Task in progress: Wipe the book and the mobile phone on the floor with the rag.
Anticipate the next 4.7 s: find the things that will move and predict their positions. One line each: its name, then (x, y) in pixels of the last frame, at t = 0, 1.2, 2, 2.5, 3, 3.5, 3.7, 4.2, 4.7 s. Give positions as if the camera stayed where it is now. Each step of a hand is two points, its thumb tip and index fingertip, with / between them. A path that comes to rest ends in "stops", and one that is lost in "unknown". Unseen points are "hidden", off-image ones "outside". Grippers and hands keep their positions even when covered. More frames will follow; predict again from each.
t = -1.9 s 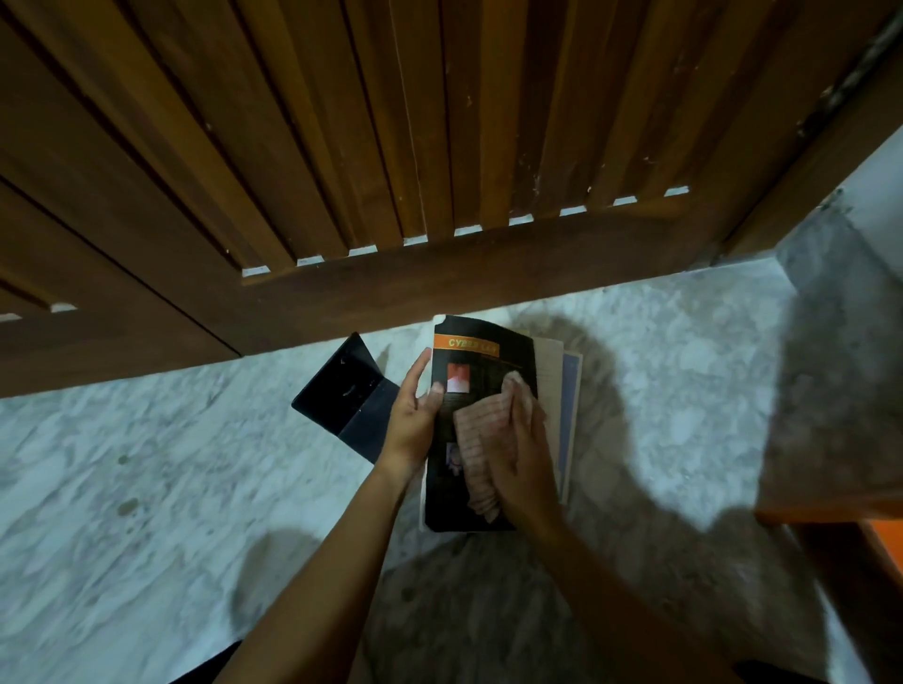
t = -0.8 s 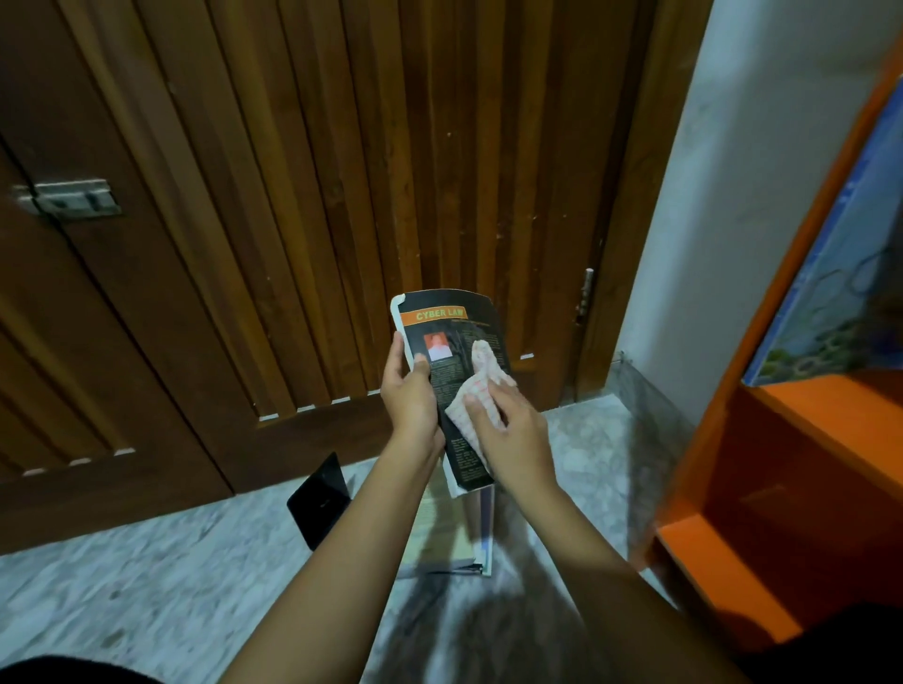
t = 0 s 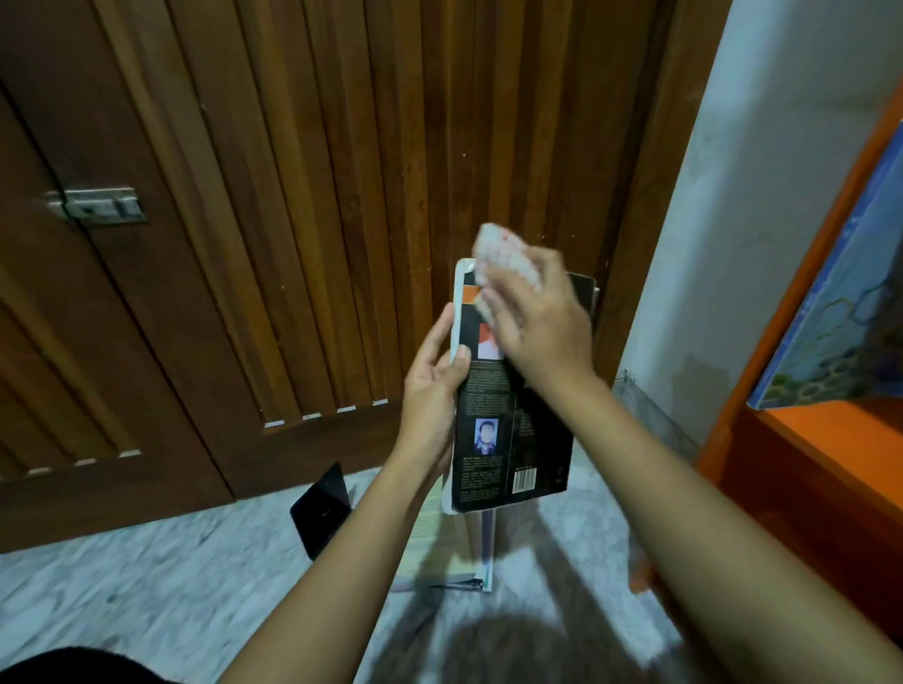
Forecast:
pink checked rag: (502, 257) (546, 371) (538, 407) (496, 403) (499, 387) (497, 350) (539, 380) (525, 392) (489, 451)
black Cyber Law book: (514, 388) (469, 337) (476, 374) (470, 393) (467, 407) (490, 406) (482, 404) (466, 383) (457, 354)
left hand: (473, 355)/(463, 309) (415, 326)/(398, 288) (429, 343)/(413, 308) (477, 316)/(439, 263) (406, 310)/(381, 270) (436, 290)/(440, 263) (414, 296)/(417, 269) (386, 290)/(383, 271) (355, 295)/(347, 275)
right hand: (489, 293)/(488, 274) (530, 380)/(542, 350) (510, 380)/(517, 358) (479, 408)/(491, 371) (511, 356)/(514, 337) (513, 325)/(513, 314) (552, 346)/(548, 339) (533, 375)/(531, 367) (486, 455)/(486, 442)

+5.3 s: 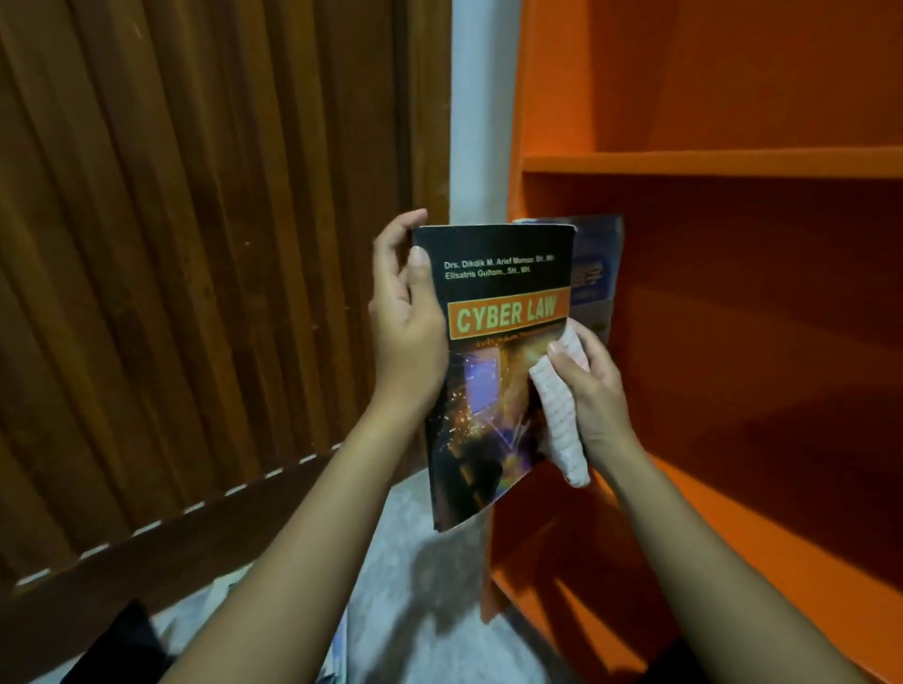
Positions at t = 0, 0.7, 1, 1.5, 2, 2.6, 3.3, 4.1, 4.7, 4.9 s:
pink checked rag: (562, 406) (601, 375) (600, 366) (589, 369) (607, 360) (438, 358) (308, 630) (300, 652) (270, 580) (215, 492)
black Cyber Law book: (497, 367) (570, 329) (571, 325) (563, 329) (569, 319) (492, 347) stops
pale green Kompilasi Hukum Telematika book: (226, 592) (226, 592) (226, 592) (226, 592) (226, 592) (226, 592) (226, 592) (184, 556) (125, 500) (18, 469)
left hand: (418, 253)/(420, 220) (546, 287)/(501, 235) (546, 297)/(522, 243) (540, 303)/(511, 249) (538, 295)/(515, 237) (372, 312)/(365, 284) (221, 622)/(204, 602) (209, 622)/(210, 606) (196, 567)/(195, 550) (196, 520)/(195, 493)
right hand: (546, 348)/(547, 323) (599, 333)/(613, 314) (603, 323)/(617, 303) (588, 327)/(602, 302) (613, 312)/(629, 285) (430, 310)/(432, 276) (277, 602)/(279, 597) (285, 613)/(297, 586) (273, 525)/(285, 523) (217, 451)/(216, 436)

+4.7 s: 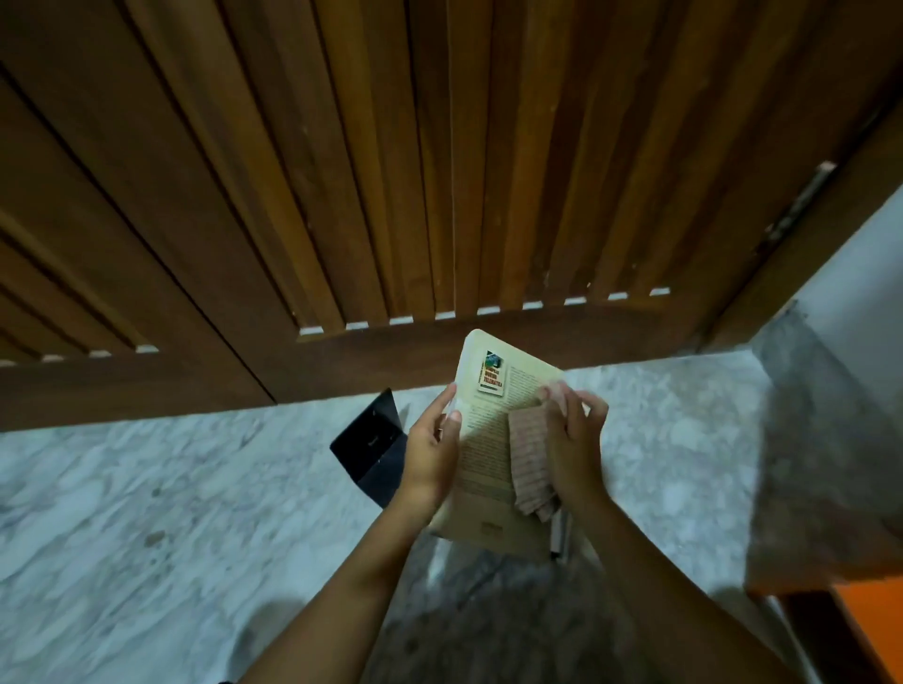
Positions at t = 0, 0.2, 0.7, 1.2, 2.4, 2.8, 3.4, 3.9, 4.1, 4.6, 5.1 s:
pink checked rag: (531, 454) (524, 354) (627, 339) (794, 405) (897, 624) (832, 612) (724, 570) (726, 514) (755, 469) (625, 517) (807, 108)
pale green Kompilasi Hukum Telematika book: (497, 440) (552, 462) (858, 612) outside outside (883, 497) hidden hidden hidden (734, 622) hidden
left hand: (458, 409)/(455, 383) (494, 387)/(496, 344) (604, 378)/(601, 285) (642, 333)/(592, 233) (580, 266)/(564, 141) (630, 270)/(633, 165) (745, 145)/outside (411, 196)/(376, 190) (477, 180)/(443, 168) (354, 247)/(330, 244) (469, 143)/(468, 105)
right hand: (547, 393)/(555, 391) (543, 292)/(540, 264) (687, 238)/(670, 186) outside/(862, 274) (892, 492)/(878, 302) (812, 498)/outside (656, 527)/(772, 337) (795, 351)/(807, 214) (799, 292)/(820, 199) (628, 644)/(597, 409) (857, 131)/(817, 13)

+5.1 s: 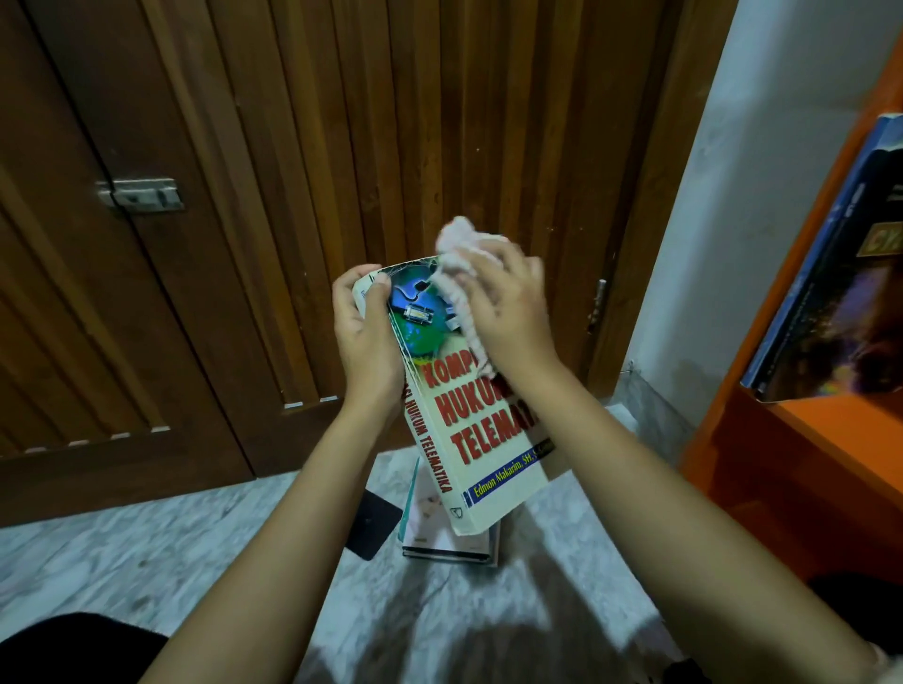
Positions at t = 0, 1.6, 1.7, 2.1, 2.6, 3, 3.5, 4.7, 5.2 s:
pink checked rag: (460, 268) hidden outside outside outside outside outside (474, 520) (448, 514)
pale green Kompilasi Hukum Telematika book: (459, 395) hidden outside outside outside outside outside hidden hidden
white book with a veiled woman on the cover: (437, 525) (437, 525) (437, 525) (437, 525) (437, 525) (437, 525) (437, 525) (437, 525) (425, 506)

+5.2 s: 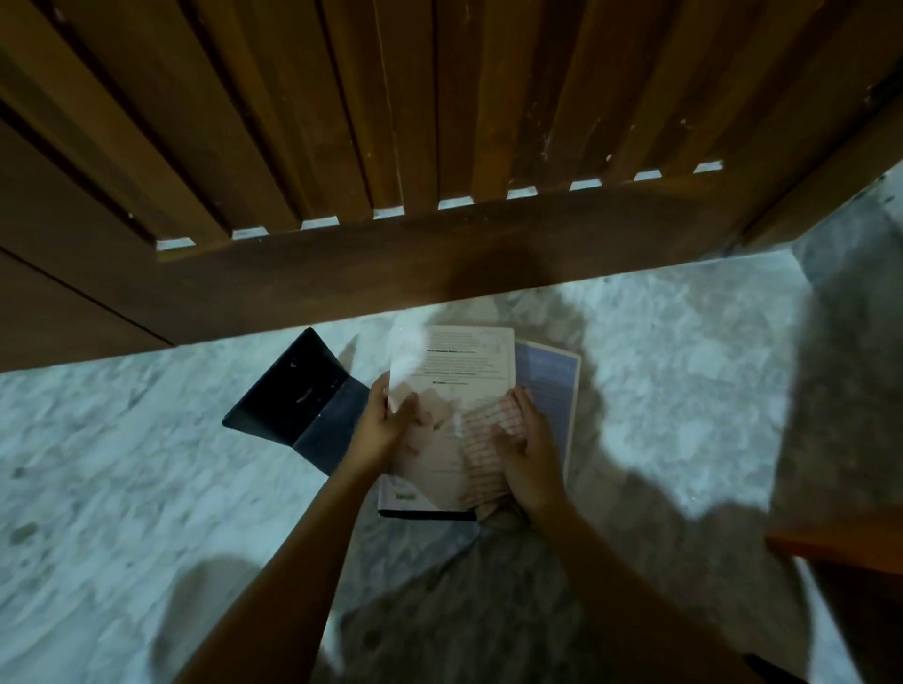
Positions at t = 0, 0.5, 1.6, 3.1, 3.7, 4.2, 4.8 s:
white book with a veiled woman on the cover: (447, 420) (419, 411) hidden hidden hidden hidden hidden
left hand: (417, 391)/(402, 369) (370, 369)/(347, 332) unknown
right hand: (498, 430)/(517, 387) (507, 412)/(499, 368) unknown

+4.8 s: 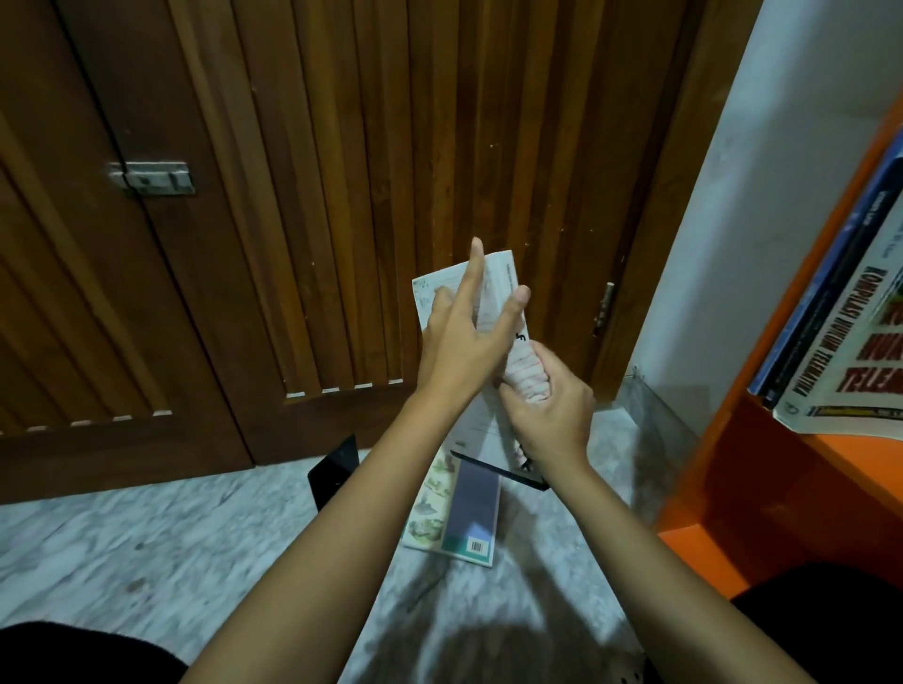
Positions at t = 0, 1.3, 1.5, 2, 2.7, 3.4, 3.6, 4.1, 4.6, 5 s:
pink checked rag: (525, 378) (544, 234) (476, 302) (541, 323) (658, 323) outside outside outside outside outside
white book with a veiled woman on the cover: (487, 367) (491, 338) (496, 336) (469, 332) (567, 337) outside outside outside outside outside
left hand: (519, 292)/(473, 236) (397, 233)/(412, 245) (393, 245)/(409, 257) (375, 249)/(389, 263) (463, 208)/(485, 226) outside outside outside outside outside
right hand: (496, 374)/(516, 344) (527, 241)/(546, 217) (465, 290)/(477, 248) (523, 337)/(536, 316) (669, 290)/(658, 272) outside outside outside outside outside

